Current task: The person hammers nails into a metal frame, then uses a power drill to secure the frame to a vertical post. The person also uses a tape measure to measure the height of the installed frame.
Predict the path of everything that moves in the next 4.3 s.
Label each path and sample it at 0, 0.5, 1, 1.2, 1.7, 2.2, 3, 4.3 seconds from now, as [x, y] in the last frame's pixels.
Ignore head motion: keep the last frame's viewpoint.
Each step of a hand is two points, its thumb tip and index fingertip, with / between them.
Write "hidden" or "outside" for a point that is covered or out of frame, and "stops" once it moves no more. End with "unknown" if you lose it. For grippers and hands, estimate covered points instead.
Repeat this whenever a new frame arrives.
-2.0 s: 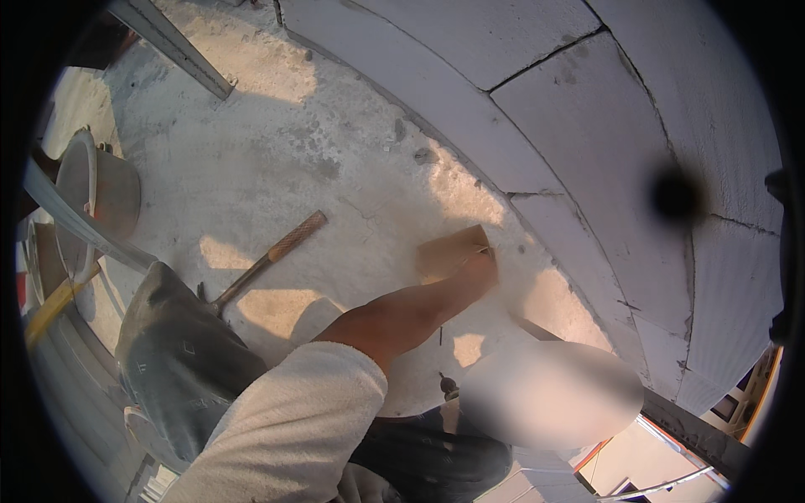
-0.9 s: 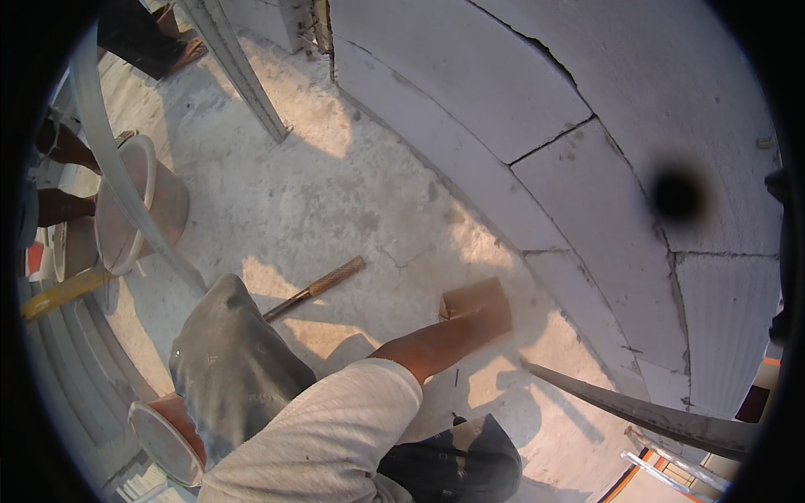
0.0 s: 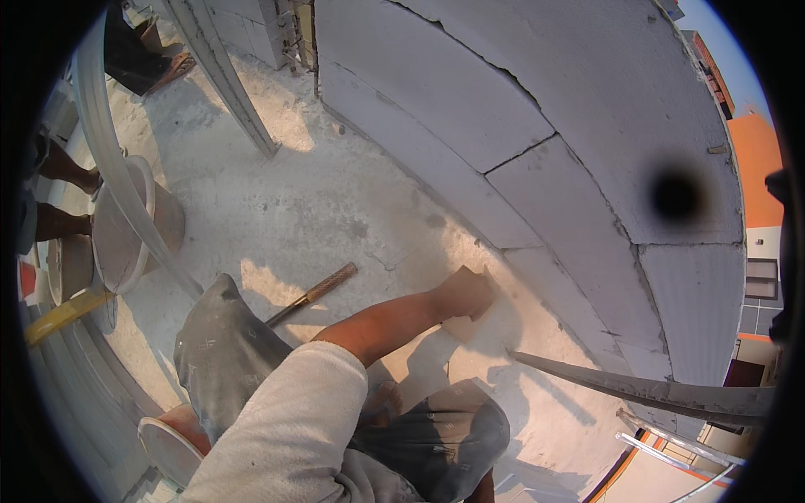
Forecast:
left hand: [474, 298]/[475, 296] [426, 300]/[424, 284] unknown
right hand: [484, 437]/[485, 429] [508, 437]/[510, 429] unknown

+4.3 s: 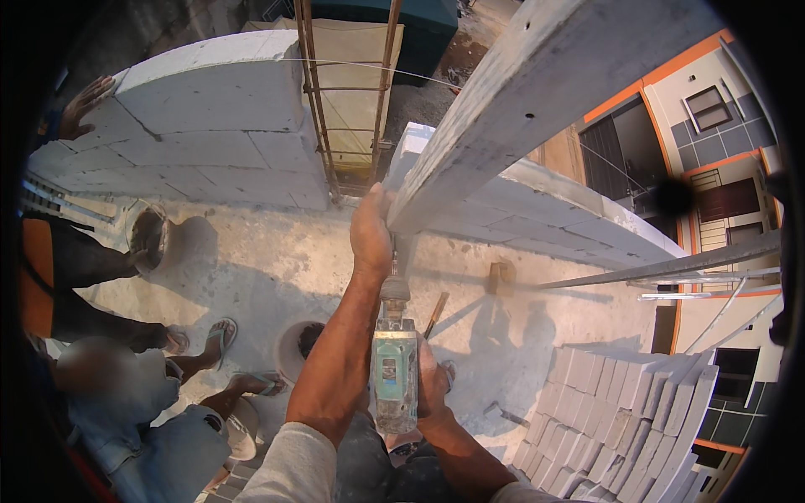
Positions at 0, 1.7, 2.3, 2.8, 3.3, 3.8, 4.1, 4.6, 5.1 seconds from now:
teal cordless drill: [395, 371] [391, 368] [392, 369] [394, 369] [396, 368] [397, 367] [397, 367] [397, 352] [430, 385]
left hand: [370, 188]/[401, 190] [375, 191]/[399, 198] [380, 197]/[392, 192] [380, 196]/[391, 193] [382, 195]/[397, 192] [383, 196]/[398, 193] [376, 193]/[394, 192] [376, 193]/[392, 190] [330, 294]/[340, 286]
right hand: [380, 379]/[417, 341] [387, 373]/[418, 335] [393, 369]/[419, 332] [403, 365]/[421, 330] [409, 364]/[422, 329] [412, 362]/[423, 328] [414, 361]/[424, 327] [417, 347]/[425, 311] [429, 408]/[443, 368]

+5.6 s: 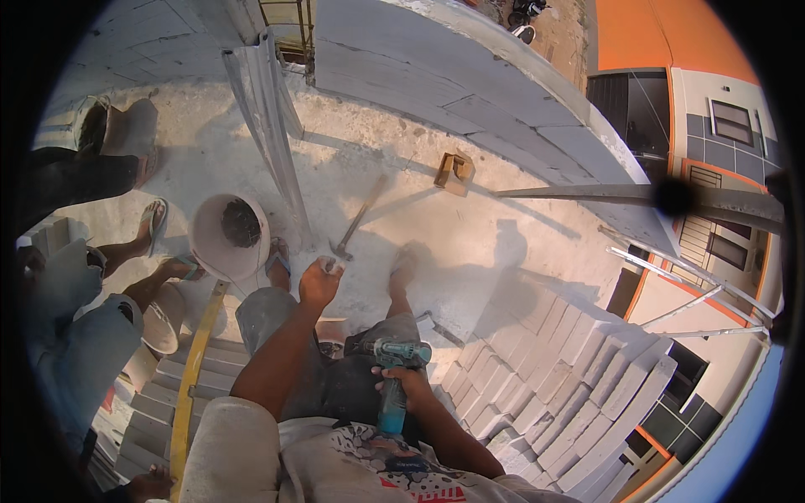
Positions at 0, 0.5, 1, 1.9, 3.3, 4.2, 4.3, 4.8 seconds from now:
small cardboard box of screws: [455, 174] [455, 174] [443, 185] [369, 291] [428, 452] outside outside outside
teal cordless drill: [398, 360] [469, 331] [487, 313] [463, 321] [377, 300] outside outside outside
left hand: [342, 264]/[331, 261] [451, 183]/[424, 173] [429, 185]/[423, 190] [354, 286]/[346, 294] [436, 450]/[443, 442] outside outside outside
right hand: [386, 373]/[384, 360] [465, 341]/[452, 336] [483, 321]/[468, 321] [464, 335]/[455, 330] [402, 302]/[395, 285] outside outside outside

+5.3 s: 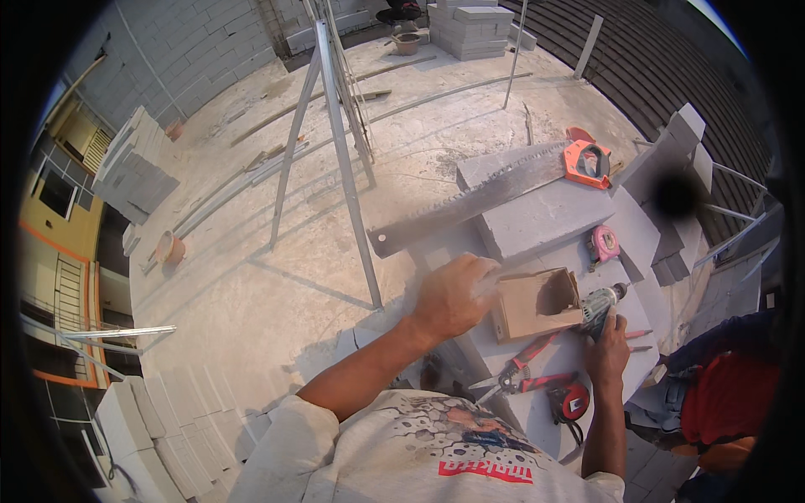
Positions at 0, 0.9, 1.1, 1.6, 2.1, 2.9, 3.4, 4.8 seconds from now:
left hand: [501, 287]/[492, 267] [227, 351]/[231, 354] [212, 356]/[219, 362] [202, 305]/[207, 315] [183, 281]/[189, 289] [143, 316]/[150, 321] [132, 310]/[138, 311] [137, 319]/[143, 316]
right hand: [590, 342]/[616, 308] [335, 332]/[338, 313] [336, 311]/[342, 296] [280, 247]/[286, 239] [227, 206]/[231, 204] [191, 232]/[196, 231] [144, 249]/[145, 247] [129, 257]/[130, 254]

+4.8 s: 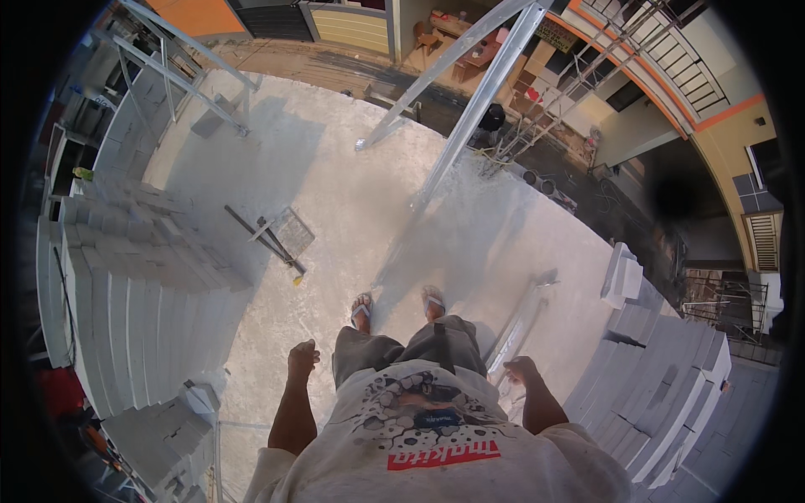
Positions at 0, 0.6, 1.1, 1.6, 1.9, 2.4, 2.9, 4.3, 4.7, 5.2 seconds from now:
red and black tape measure: hidden hidden hidden hidden [111, 445] [111, 445] [111, 445] [175, 475] [203, 501] [216, 481]
left hand: [313, 341]/[316, 347] [348, 384]/[353, 384] [376, 422]/[374, 420] [319, 432]/[324, 429] [313, 457]/[318, 455] [244, 465]/[251, 463] [208, 474]/[212, 471] [189, 493]/[194, 492] [203, 501]/[201, 487] [216, 477]/[223, 465]
right hand: [503, 362]/[507, 367] [476, 238]/[482, 242] [413, 259]/[419, 256] [300, 301]/[299, 293] [212, 371]/[212, 364] [149, 435]/[149, 426] [121, 433]/[121, 427] [173, 468]/[179, 465] [199, 494]/[208, 491] [217, 477]/[218, 470]

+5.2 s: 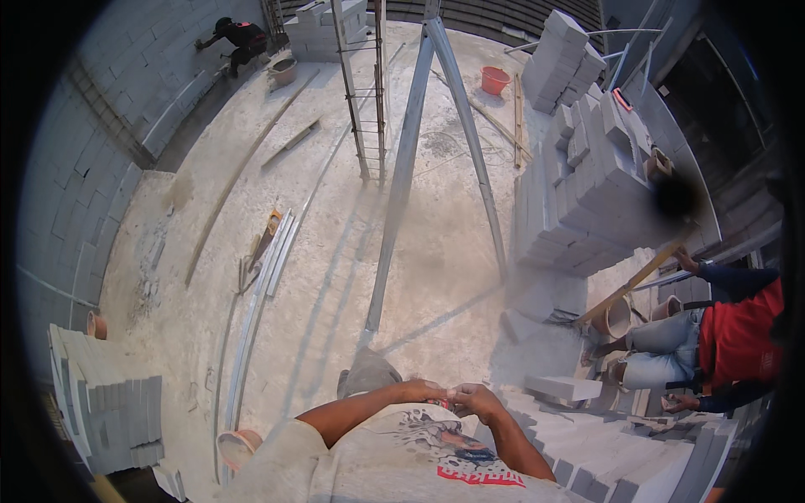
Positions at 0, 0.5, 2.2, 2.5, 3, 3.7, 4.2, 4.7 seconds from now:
red and black tape measure: [445, 401] [280, 355] [206, 326] [199, 291] [196, 218] [215, 121] [221, 122] [232, 114]
left hand: [450, 390]/[444, 397] [292, 340]/[302, 346] [230, 330]/[231, 334] [214, 282]/[215, 287] [209, 206]/[207, 209] [228, 118]/[225, 121] [232, 121]/[230, 122] [242, 114]/[240, 116]
right hand: [449, 391]/[449, 396] [296, 350]/[308, 354] [370, 282]/[376, 290] [324, 191]/[340, 189] [311, 107]/[322, 95] [345, 67]/[352, 57] [290, 108]/[310, 109] [276, 142]/[291, 151]

